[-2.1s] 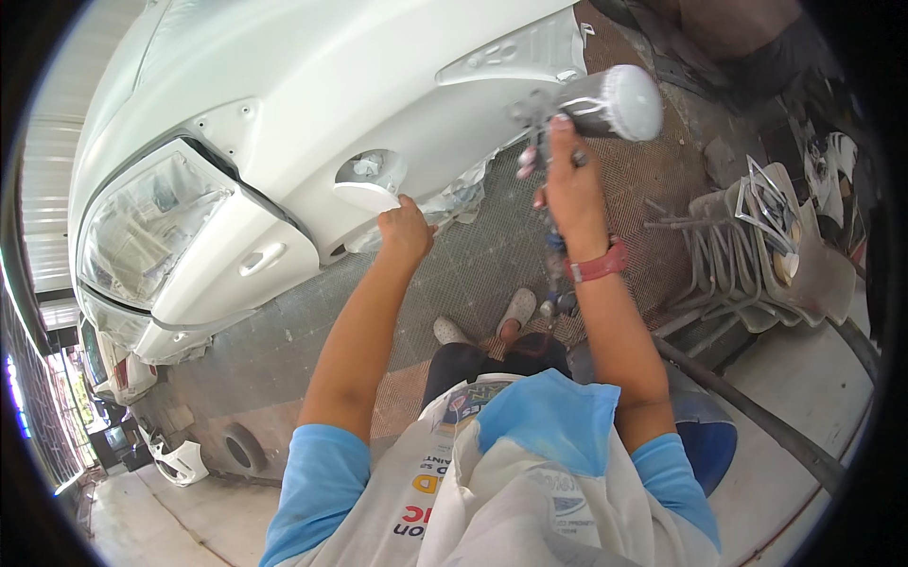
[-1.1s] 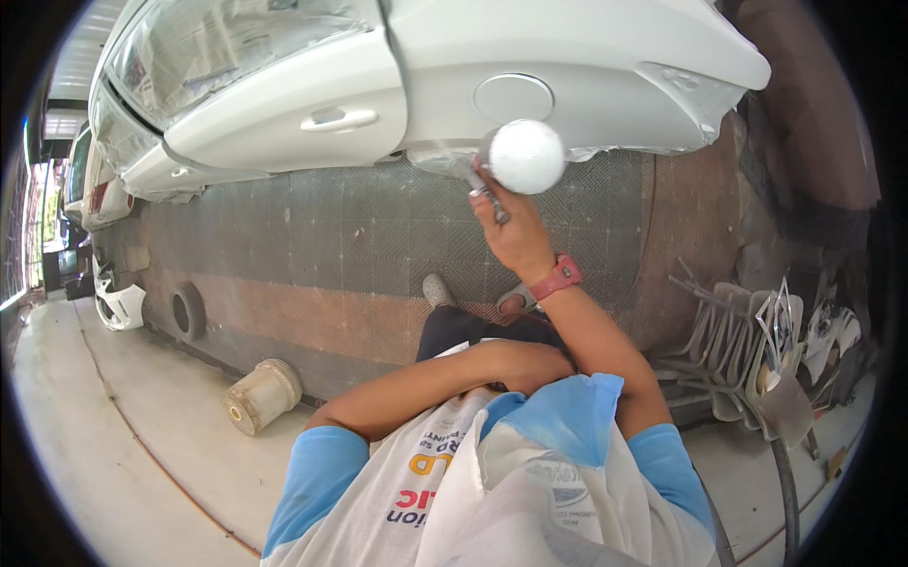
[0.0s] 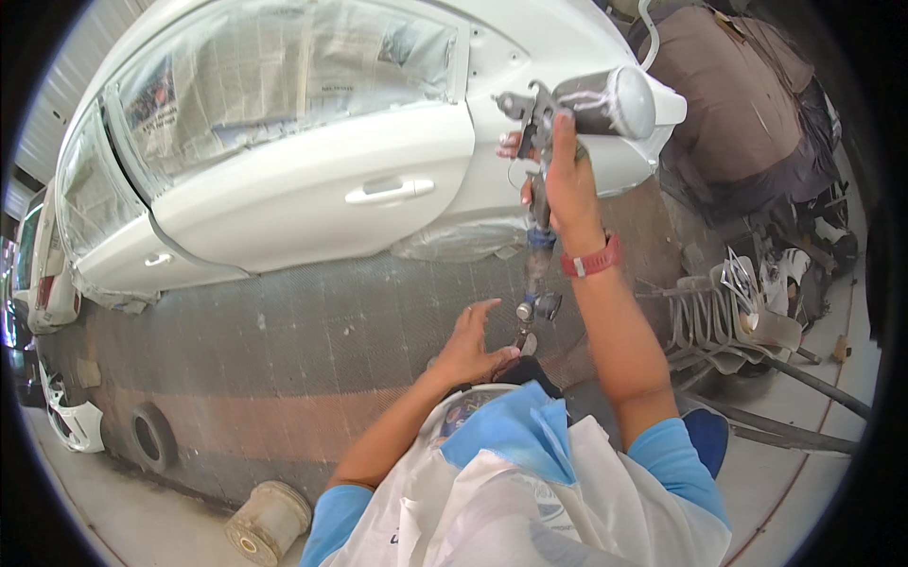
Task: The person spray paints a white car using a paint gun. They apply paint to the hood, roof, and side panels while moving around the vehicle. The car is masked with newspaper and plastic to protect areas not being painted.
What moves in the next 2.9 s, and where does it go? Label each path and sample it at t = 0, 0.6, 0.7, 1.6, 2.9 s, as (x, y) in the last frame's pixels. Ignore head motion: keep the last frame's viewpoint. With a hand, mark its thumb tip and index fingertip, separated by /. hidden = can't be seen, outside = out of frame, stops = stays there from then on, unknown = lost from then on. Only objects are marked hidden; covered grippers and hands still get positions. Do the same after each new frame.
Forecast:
paint spray gun with cup: (550, 116) outside outside outside hidden
red air hose: (516, 344) (575, 252) (561, 234) (60, 278) (37, 252)
left hand: (514, 346)/(504, 327) (446, 351)/(444, 350) (420, 346)/(421, 347) unknown
right hand: (560, 116)/(521, 119) outside outside outside unknown

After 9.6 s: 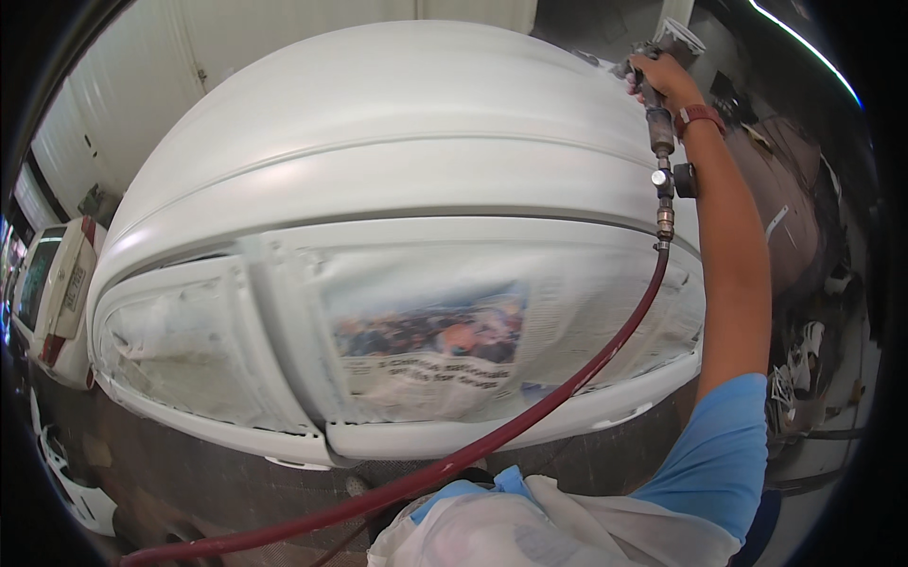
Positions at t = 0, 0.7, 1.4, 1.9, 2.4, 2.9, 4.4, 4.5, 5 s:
paint spray gun with cup: (653, 71) (166, 88) (151, 97) (586, 22) (740, 129) (745, 159) (85, 191) (109, 149) (592, 31)
red air hose: (461, 459) (98, 411) (113, 448) (220, 488) (606, 427) (556, 486) (132, 501) (129, 495) (208, 508)
right hand: (629, 56)/(629, 68) (153, 89)/(160, 93) (137, 106)/(151, 108) (551, 2)/(556, 16) (729, 100)/(725, 108) (729, 144)/(729, 153) (75, 195)/(87, 193) (99, 159)/(116, 154) (546, 1)/(557, 19)

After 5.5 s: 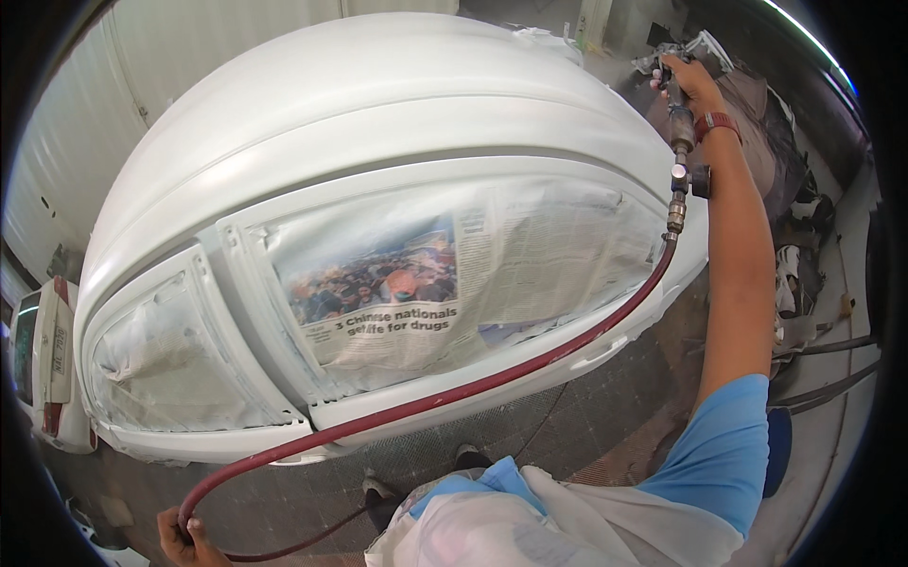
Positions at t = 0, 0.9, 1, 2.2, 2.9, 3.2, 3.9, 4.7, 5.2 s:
paint spray gun with cup: (675, 77) (275, 46) (227, 69) (180, 87) (718, 123) (733, 139) (574, 16) (640, 39) (601, 30)
red air hose: (461, 393) (224, 542) (216, 542) (235, 553) (545, 455) (555, 419) (479, 339) (708, 219) (708, 167)
left hand: (194, 515)/(172, 510) (155, 531)/(161, 536) (157, 534)/(162, 539) (188, 508)/(190, 512) (311, 483)/(306, 488) (333, 488)/(324, 490) (238, 528)/(236, 522) outside (794, 475)/(776, 504)
right hand: (659, 53)/(656, 61) (241, 63)/(269, 66) (199, 84)/(227, 83) (160, 108)/(193, 99) (701, 113)/(698, 118) (713, 135)/(713, 144) outside (630, 34)/(625, 39) (591, 21)/(588, 29)

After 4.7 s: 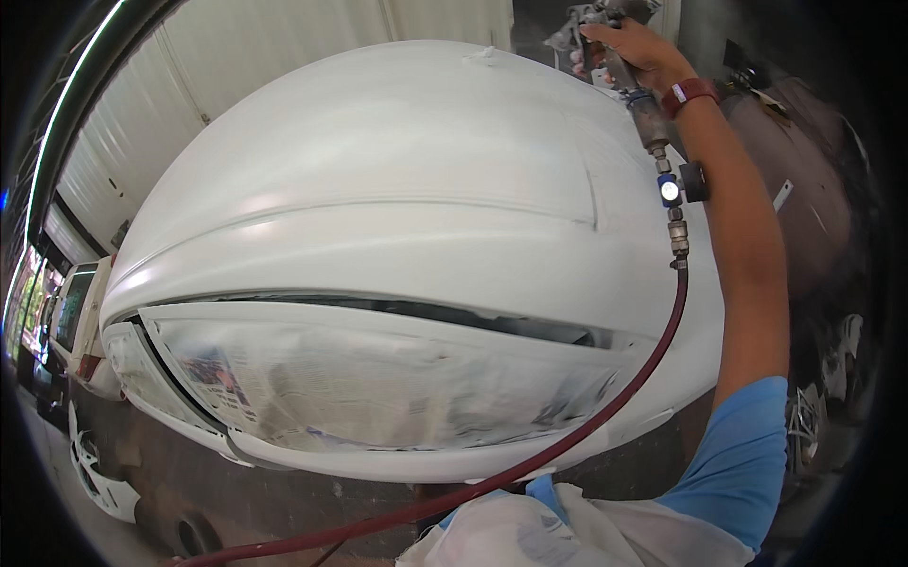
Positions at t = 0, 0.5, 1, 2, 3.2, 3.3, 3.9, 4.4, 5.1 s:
paint spray gun with cup: (607, 31) (582, 32) (660, 85) (661, 66) (193, 95) (175, 109) (110, 189) (92, 242) (211, 95)
red air hose: (499, 481) (584, 361) (743, 370) (463, 518) (103, 432) (97, 420) (89, 397) (86, 410) (108, 415)
right hand: (582, 26)/(584, 38) (563, 20)/(562, 33) (657, 95)/(649, 102) (641, 37)/(640, 53) (179, 97)/(187, 102) (162, 112)/(170, 116) (106, 195)/(113, 194) (89, 248)/(97, 243) (197, 90)/(213, 91)

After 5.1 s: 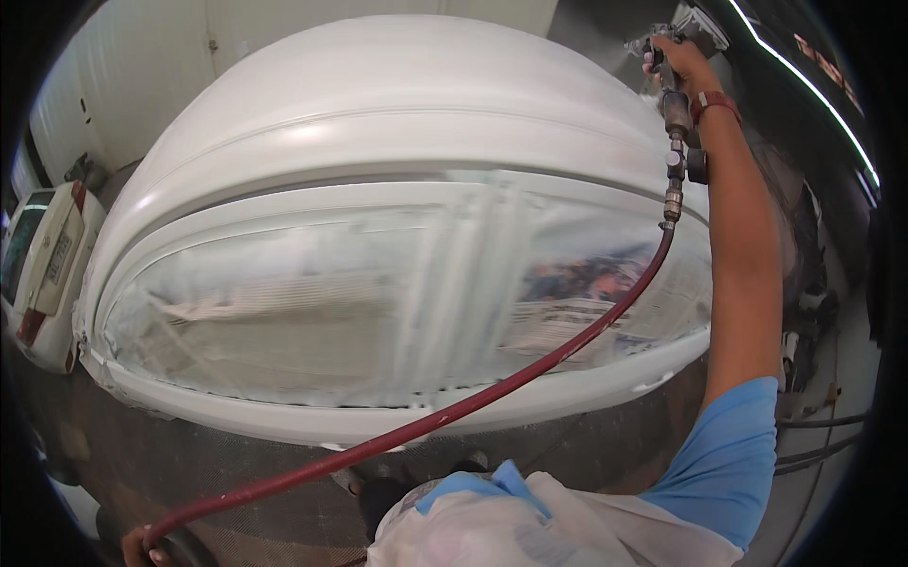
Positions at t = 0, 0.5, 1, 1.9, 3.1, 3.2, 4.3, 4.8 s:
paint spray gun with cup: (665, 57) (756, 159) (735, 144) (114, 111) (778, 204) (784, 223) (164, 198) (52, 308)
red air hose: (447, 415) (676, 350) (597, 446) (213, 490) (642, 427) (646, 417) outside (238, 547)
left hand: (148, 533)/(145, 523) outside/(265, 562) (244, 559)/(222, 533) (149, 532)/(156, 532) (392, 516)/(386, 511) (415, 516)/(407, 510) (254, 554)/(260, 554) outside
right hand: (648, 35)/(647, 45) (755, 138)/(751, 145) (723, 129)/(722, 138) (98, 126)/(113, 132) (773, 186)/(766, 191) (780, 205)/(774, 210) (131, 190)/(163, 194) (46, 321)/(59, 316)

